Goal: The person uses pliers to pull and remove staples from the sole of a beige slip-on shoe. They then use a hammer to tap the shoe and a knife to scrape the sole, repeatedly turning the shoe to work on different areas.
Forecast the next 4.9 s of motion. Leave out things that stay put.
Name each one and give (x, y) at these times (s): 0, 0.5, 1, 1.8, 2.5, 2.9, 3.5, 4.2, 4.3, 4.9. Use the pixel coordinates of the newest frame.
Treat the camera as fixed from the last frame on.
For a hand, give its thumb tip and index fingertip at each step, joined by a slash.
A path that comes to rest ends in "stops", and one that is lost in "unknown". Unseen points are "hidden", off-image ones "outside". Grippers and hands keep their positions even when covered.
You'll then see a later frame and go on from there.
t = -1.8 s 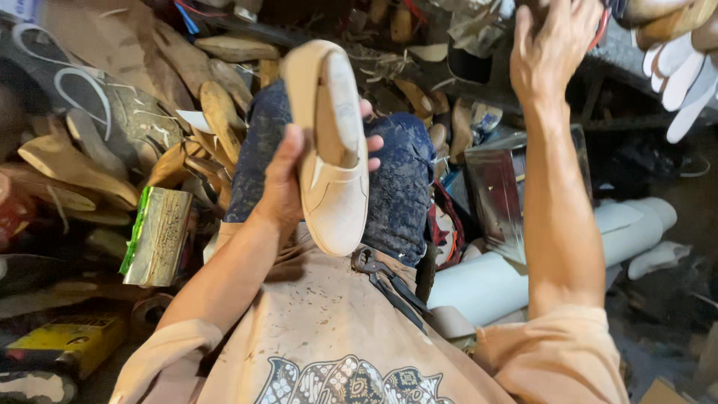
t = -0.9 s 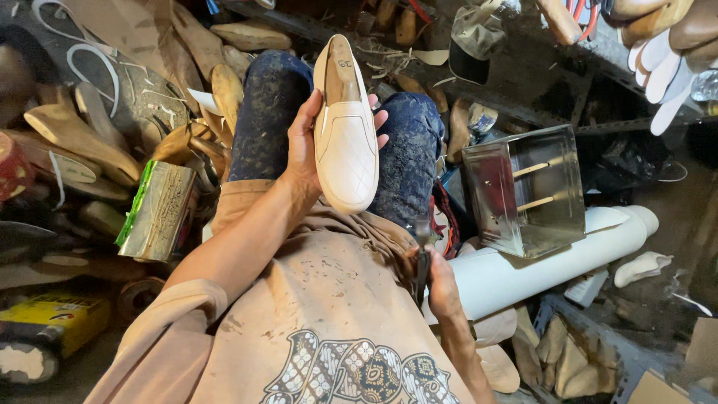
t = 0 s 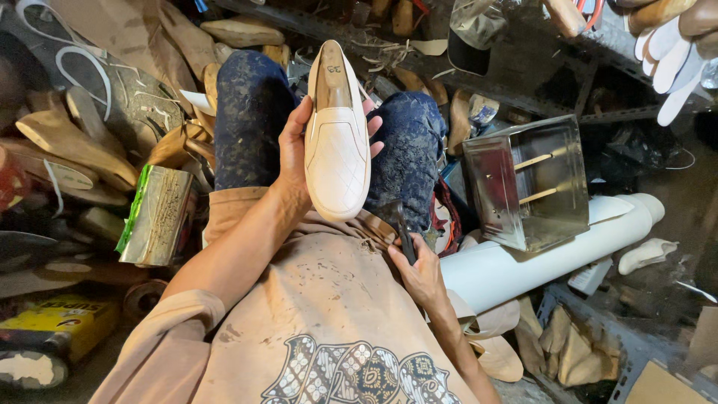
beige slip-on shoe on a wooden last: (337, 132) (348, 130) (336, 164) (350, 177) (352, 179) (348, 173) (339, 154) (361, 155) (360, 155) (357, 144)
dark metal pincer pliers: (403, 233) (395, 257) (412, 229) (412, 229) (412, 229) (412, 229) (404, 252) (431, 115) (415, 106) (451, 109)
left hand: (307, 98)/(360, 99) (314, 101)/(363, 77) (343, 202)/(340, 186) (371, 182)/(330, 144) (365, 188)/(348, 172) (365, 182)/(329, 148) (321, 157)/(359, 144) (367, 143)/(349, 104) (366, 135)/(354, 103) (377, 142)/(376, 84)
right hand: (391, 248)/(397, 243) (397, 278)/(405, 250) (427, 174)/(424, 157) (369, 251)/(364, 226) (365, 240)/(370, 235) (368, 232)/(365, 229) (398, 249)/(411, 243) (389, 143)/(411, 130) (381, 134)/(406, 122) (429, 119)/(427, 115)

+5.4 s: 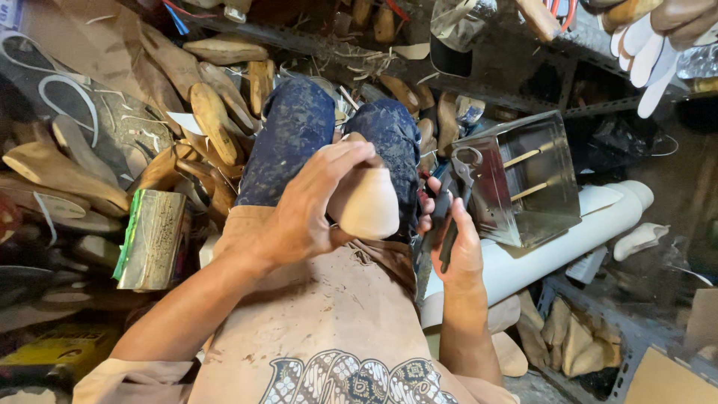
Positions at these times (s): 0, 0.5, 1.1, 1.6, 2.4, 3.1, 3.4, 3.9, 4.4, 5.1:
beige slip-on shoe on a wooden last: (365, 196) (363, 158) (391, 173) (369, 111) (342, 162) (326, 158) (359, 174) (340, 256) (318, 266) (377, 150)
dark metal pincer pliers: (451, 202) (413, 232) (423, 246) (392, 172) (443, 246) (431, 240) (444, 220) (417, 169) (400, 246) (387, 259)
left hand: (372, 229)/(364, 146) (372, 194)/(365, 121) (398, 191)/(395, 130) (379, 146)/(362, 66) (345, 193)/(349, 167) (371, 189)/(376, 129) (387, 132)/(386, 87) (367, 195)/(352, 171) (349, 193)/(348, 201) (374, 177)/(386, 124)
right hand: (457, 201)/(432, 181) (401, 253)/(392, 224) (420, 267)/(409, 252) (387, 189)/(378, 191) (452, 235)/(426, 226) (422, 234)/(417, 217) (421, 226)/(425, 211) (384, 204)/(394, 183) (393, 256)/(389, 242) (475, 95)/(476, 103)

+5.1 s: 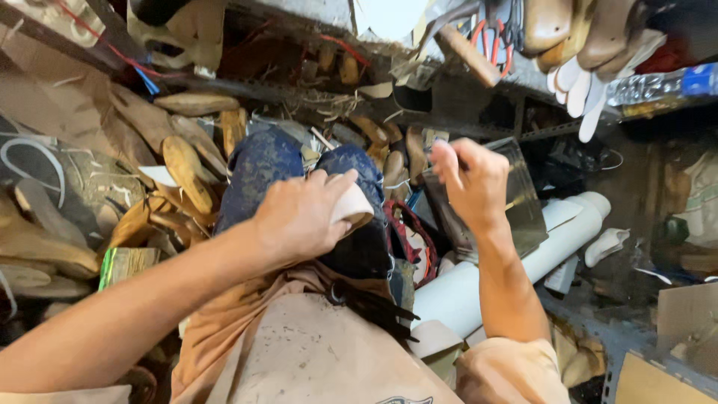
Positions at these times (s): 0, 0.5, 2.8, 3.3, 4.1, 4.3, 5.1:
beige slip-on shoe on a wooden last: (348, 204) (290, 236) hidden (350, 129) (348, 195) (340, 211) (310, 200)
left hand: (347, 230)/(354, 179) (255, 284)/(235, 252) unknown
right hand: (429, 151)/(431, 157) (324, 5)/outside (393, 198)/(376, 179) (397, 217)/(374, 196) (430, 118)/(449, 79) (370, 36)/outside (353, 8)/outside

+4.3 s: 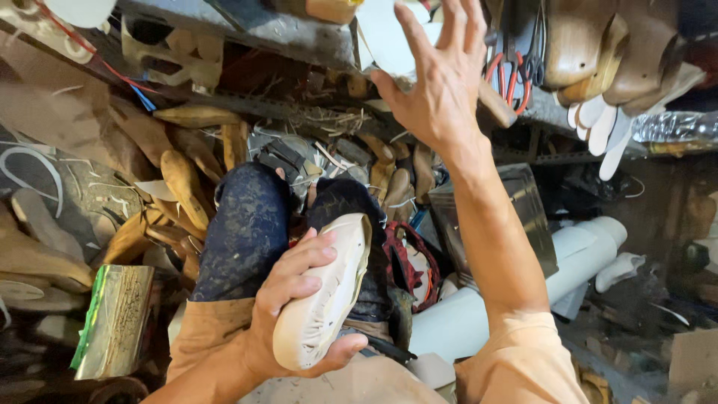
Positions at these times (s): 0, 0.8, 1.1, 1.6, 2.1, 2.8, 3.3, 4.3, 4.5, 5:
beige slip-on shoe on a wooden last: (325, 292) (293, 278) (293, 276) (298, 259) (336, 263) (340, 312) (331, 316) (342, 322) (344, 324) (345, 315)
left hand: (361, 346)/(313, 284) (322, 322)/(269, 266) (317, 318)/(265, 262) (328, 298)/(275, 233) (366, 311)/(321, 238) (367, 403)/(325, 378) (346, 400)/(320, 383) outside/(336, 374) (361, 397)/(325, 362) (362, 387)/(313, 356)
right hand: (377, 72)/(400, 9) (361, 36)/outside (364, 63)/(361, 3) (397, 222)/(389, 209) (384, 243)/(371, 224) (384, 277)/(373, 260) (381, 320)/(365, 301) (371, 319)/(367, 299) (370, 296)/(368, 290) (365, 327)/(355, 312)

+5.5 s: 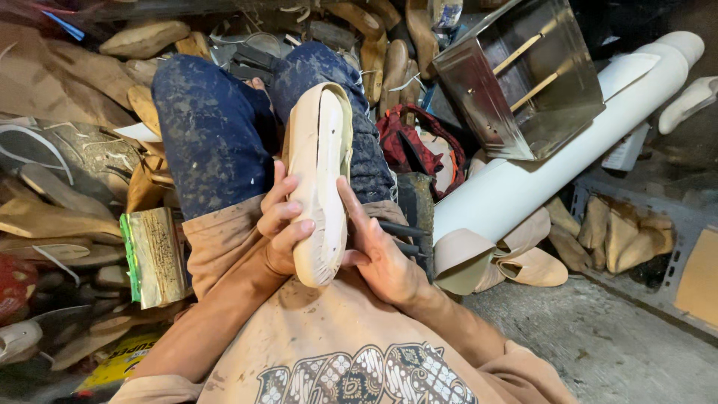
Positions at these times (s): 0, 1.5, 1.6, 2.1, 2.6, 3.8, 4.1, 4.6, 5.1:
beige slip-on shoe on a wooden last: (319, 182) (324, 184) (327, 190) (326, 180) (293, 174) (277, 193) (292, 185) (255, 128) (274, 211)
dark metal pincer pliers: (398, 238) (398, 238) (398, 238) (398, 238) (398, 238) (368, 231) (384, 227) (405, 194) (392, 184)
left hand: (375, 234)/(312, 221) (346, 244)/(343, 245) (343, 247)/(344, 249) (343, 234)/(337, 232) (342, 233)/(296, 213) (228, 212)/(217, 178) (282, 149)/(240, 107) (281, 175)/(209, 64) (304, 255)/(203, 192)
right hand: (371, 213)/(333, 173) (328, 221)/(336, 155) (328, 238)/(339, 168) (438, 259)/(372, 197) (387, 177)/(336, 130) (370, 227)/(376, 212) (397, 227)/(392, 220) (391, 210)/(382, 207) (371, 205)/(364, 203)

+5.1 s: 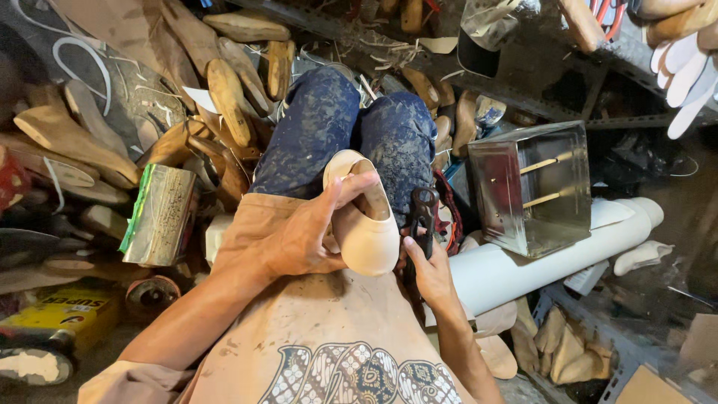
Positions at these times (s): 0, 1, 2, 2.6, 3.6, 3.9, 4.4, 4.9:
beige slip-on shoe on a wooden last: (361, 215) (373, 137) (355, 216) (377, 142) (356, 149) (362, 156) (369, 170) (368, 171)
dark metal pincer pliers: (420, 230) (401, 204) (438, 231) (447, 209) (431, 211) (386, 214) (397, 224) (398, 215)
left hand: (367, 262)/(338, 179) (383, 175)/(382, 87) (356, 259)/(333, 180) (389, 179)/(384, 89) (367, 186)/(369, 104) (392, 111)/(387, 114) (390, 127)/(395, 117) (384, 126)/(394, 112)
right hand: (405, 241)/(397, 237) (395, 226)/(384, 220) (428, 250)/(425, 243) (407, 229)/(423, 215) (406, 236)/(408, 224) (383, 237)/(377, 215) (394, 248)/(379, 233) (394, 238)/(390, 241)

